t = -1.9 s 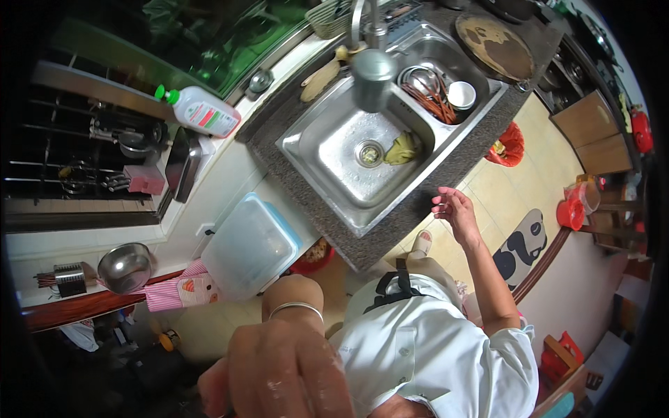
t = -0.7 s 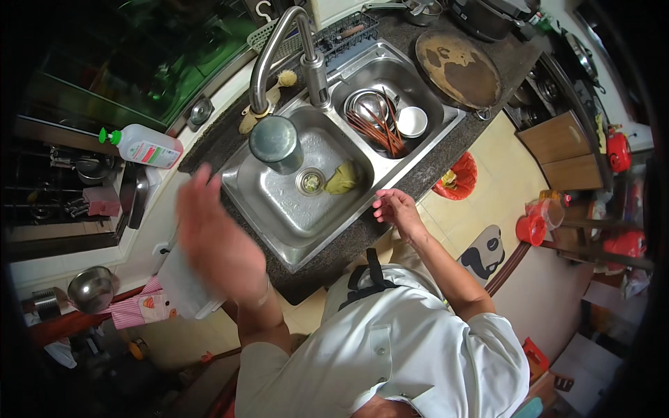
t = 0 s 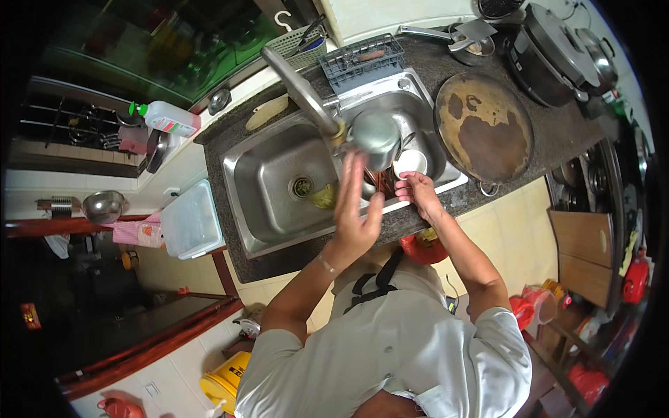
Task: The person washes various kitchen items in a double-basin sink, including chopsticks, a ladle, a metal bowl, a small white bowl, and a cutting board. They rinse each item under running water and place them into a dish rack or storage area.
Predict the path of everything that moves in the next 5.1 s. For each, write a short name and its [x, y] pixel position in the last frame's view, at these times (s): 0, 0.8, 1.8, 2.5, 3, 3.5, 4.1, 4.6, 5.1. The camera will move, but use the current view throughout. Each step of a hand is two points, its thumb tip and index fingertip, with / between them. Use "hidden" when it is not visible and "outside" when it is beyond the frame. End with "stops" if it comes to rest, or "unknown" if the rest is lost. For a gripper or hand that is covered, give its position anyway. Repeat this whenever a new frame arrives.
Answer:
steel gooseneck faucet with filter: [303, 94] [333, 75] [325, 68] stops
bunch of reddish-brown chopsticks: [380, 182] [380, 182] [380, 182] [385, 172] [380, 166] [382, 155] [365, 155] [396, 156] [384, 147]
left hand: [374, 194]/[360, 158] [358, 134]/[348, 108] [363, 147]/[352, 148] [371, 144]/[360, 147] [371, 151]/[365, 147] [391, 156]/[384, 151] [345, 129]/[357, 142] [385, 138]/[388, 136] [376, 147]/[375, 144]
right hand: [409, 176]/[401, 178] [414, 170]/[408, 171] [403, 150]/[399, 147] [387, 155]/[387, 154] [385, 155]/[389, 152] [382, 166]/[383, 159] [389, 161]/[390, 153] [419, 156]/[416, 159] [399, 150]/[396, 144]

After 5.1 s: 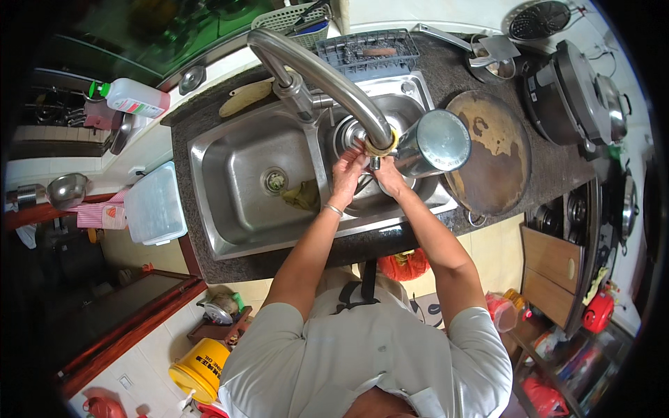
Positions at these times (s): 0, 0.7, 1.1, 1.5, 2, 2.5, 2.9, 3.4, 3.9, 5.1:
bunch of reddish-brown chopsticks: [370, 159] [374, 175] [370, 174] [360, 155] [373, 172] [371, 159] [368, 159] [379, 176] [380, 172] hidden
left hand: [362, 158]/[361, 154] [322, 157]/[348, 150] [335, 139]/[352, 134] [340, 148]/[368, 142] [344, 138]/[362, 131] [363, 149]/[378, 135] [345, 152]/[374, 145] [334, 145]/[357, 140] [354, 138]/[368, 134] [333, 141]/[351, 134]
right hand: [383, 157]/[381, 151] [340, 174]/[337, 160] [341, 168]/[348, 143] [366, 149]/[367, 133] [352, 160]/[355, 141] [363, 161]/[362, 151] [368, 151]/[368, 135] [348, 163]/[350, 146] [349, 167]/[352, 151] [370, 169]/[370, 156]

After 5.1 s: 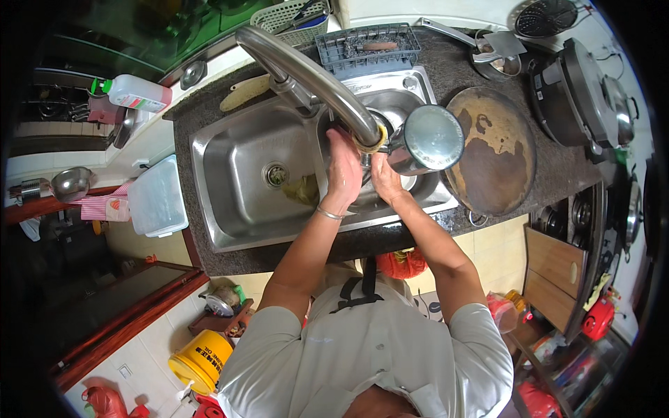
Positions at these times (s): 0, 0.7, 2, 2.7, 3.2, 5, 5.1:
bunch of reddish-brown chopsticks: hidden hidden hidden [353, 162] [373, 160] [375, 176] [375, 176]
left hand: [333, 136]/[352, 129] [353, 146]/[374, 142] [343, 145]/[354, 147] [383, 157]/[382, 157] [368, 136]/[375, 132] [373, 161]/[371, 166] [370, 157]/[367, 164]
right hand: [372, 164]/[372, 152] [354, 155]/[353, 140] [362, 169]/[354, 156] [379, 156]/[367, 157] [392, 157]/[383, 166] [379, 168]/[373, 175] [378, 169]/[372, 177]

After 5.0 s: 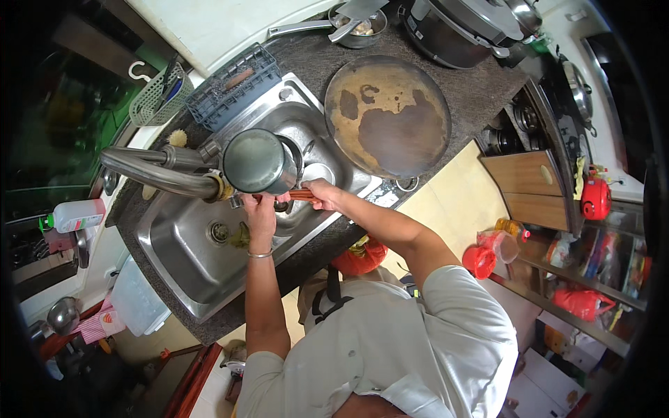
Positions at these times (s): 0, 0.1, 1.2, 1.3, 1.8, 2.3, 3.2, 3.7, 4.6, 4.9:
bunch of reddish-brown chopsticks: [293, 194] [292, 194] [281, 187] [279, 187] [281, 190] [287, 190] [291, 178] [298, 173] [285, 183] [262, 204]
left hand: [274, 186]/[275, 191] [272, 183]/[273, 190] [263, 172]/[267, 168] [264, 169]/[267, 171] [246, 174]/[247, 172] [276, 177]/[272, 174] [277, 168]/[280, 163] [299, 177]/[293, 169] [293, 188]/[293, 197] [263, 211]/[271, 218]
right hand: [299, 184]/[297, 192] [298, 185]/[296, 195] [296, 179]/[290, 190] [296, 179]/[291, 190] [296, 181]/[291, 191] [298, 180]/[294, 188] [310, 174]/[305, 181] [305, 177]/[300, 184] [297, 193]/[289, 198] [285, 207]/[272, 211]

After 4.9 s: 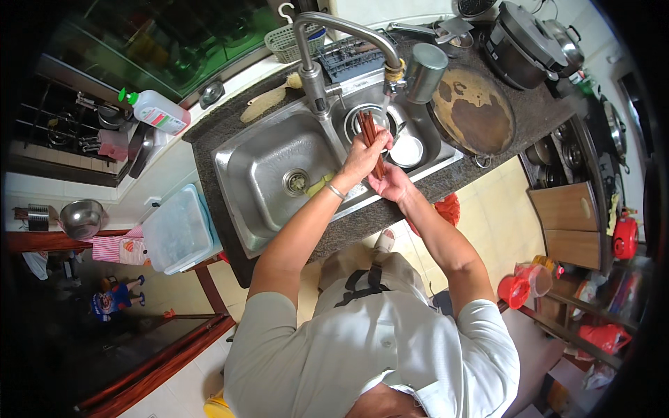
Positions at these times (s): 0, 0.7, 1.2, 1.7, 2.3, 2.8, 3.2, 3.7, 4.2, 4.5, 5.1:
bunch of reddish-brown chopsticks: [372, 142] [249, 162] [171, 161] hidden [22, 214] hidden hidden hidden hidden hidden hidden
small steel ladle: hidden hidden hidden hidden hidden hidden [384, 145] [384, 145] [384, 145] [384, 145] [378, 164]
left hand: [387, 132]/[389, 143] [247, 158]/[257, 169] [171, 147]/[184, 162] unknown
right hand: [381, 161]/[369, 161] [311, 190]/[301, 190] [302, 200]/[297, 203] [285, 211]/[286, 211] [292, 215]/[290, 216] [279, 218]/[278, 222] [273, 225]/[270, 226] [355, 258]/[347, 255] [385, 244]/[376, 243] [408, 216]/[399, 215] [405, 181]/[396, 183]

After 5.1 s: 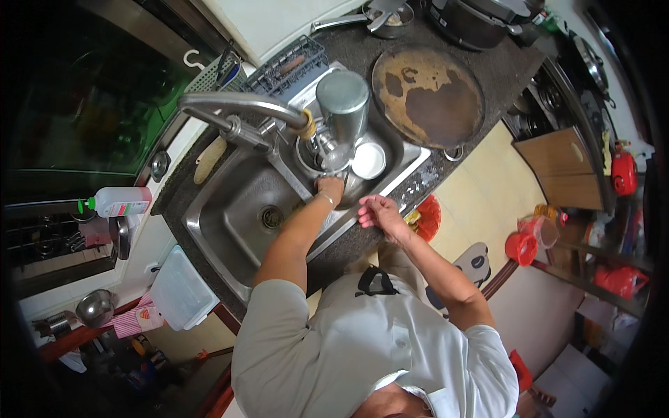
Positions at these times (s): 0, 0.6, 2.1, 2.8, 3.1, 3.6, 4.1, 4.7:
small steel ladle: [344, 178] [336, 191] [332, 173] [365, 151] [366, 154] [314, 168] [306, 174] [293, 181]
left hand: [336, 188]/[335, 186] [327, 192]/[329, 191] [320, 170]/[315, 169] [327, 152]/[336, 149] [321, 165]/[323, 156] [297, 172]/[288, 158] [288, 186]/[285, 169] [252, 200]/[253, 189]
right hand: [370, 200]/[362, 203] [373, 186]/[365, 191] [347, 155]/[340, 160] [362, 154]/[356, 153] [361, 155]/[353, 156] [344, 153]/[334, 160] [342, 167]/[330, 171] [329, 168]/[321, 162]

